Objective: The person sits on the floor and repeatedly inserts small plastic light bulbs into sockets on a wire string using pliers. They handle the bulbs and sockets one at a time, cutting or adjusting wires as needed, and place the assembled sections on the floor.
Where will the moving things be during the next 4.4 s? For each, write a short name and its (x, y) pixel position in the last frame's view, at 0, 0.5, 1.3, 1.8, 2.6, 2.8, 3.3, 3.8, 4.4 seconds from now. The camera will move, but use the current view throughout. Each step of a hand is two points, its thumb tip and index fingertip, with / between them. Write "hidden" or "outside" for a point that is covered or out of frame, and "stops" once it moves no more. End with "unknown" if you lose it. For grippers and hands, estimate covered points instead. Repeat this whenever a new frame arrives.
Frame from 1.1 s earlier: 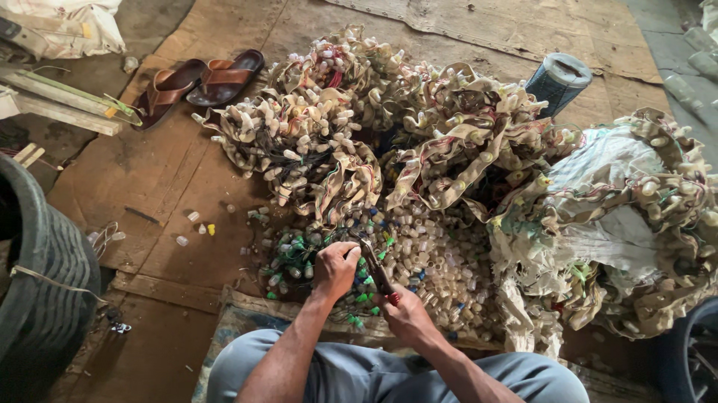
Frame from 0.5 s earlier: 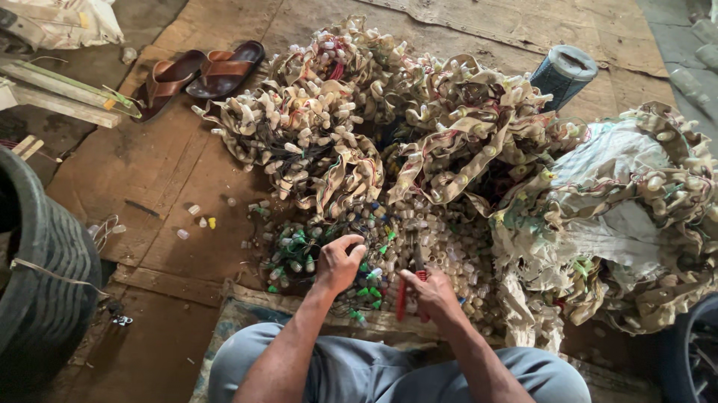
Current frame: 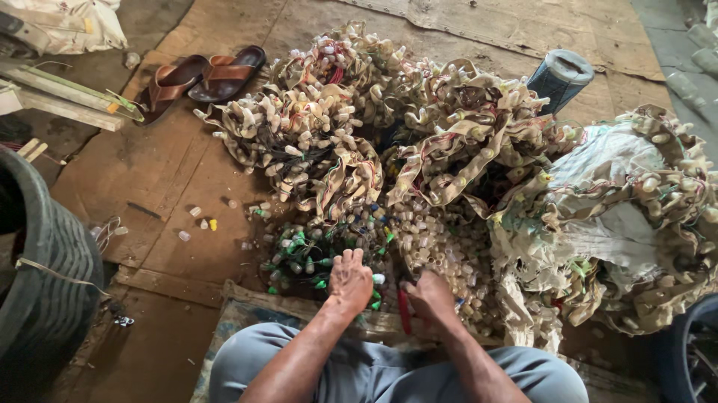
red-handled pliers: (403, 293) (402, 302) (402, 303) (400, 299) (401, 297) (402, 298) (401, 299) (403, 272) (378, 282)
small white plastic bulb: (379, 279) (395, 271) (398, 265) (395, 264) (388, 267) (386, 268) hidden hidden hidden
left hand: (368, 280)/(363, 275) (379, 277)/(383, 273) (373, 279)/(375, 278) (373, 276)/(375, 276) (377, 271)/(376, 260) (381, 270)/(380, 254) (358, 246)/(358, 245) (346, 233)/(346, 233) (350, 241)/(350, 241)
right hand: (399, 279)/(410, 283) (398, 259)/(399, 284) (395, 268)/(391, 264) (396, 266)/(392, 260) (401, 260)/(397, 258) (399, 259)/(394, 257) (409, 306)/(412, 300) (405, 303)/(399, 286) (391, 311)/(388, 299)

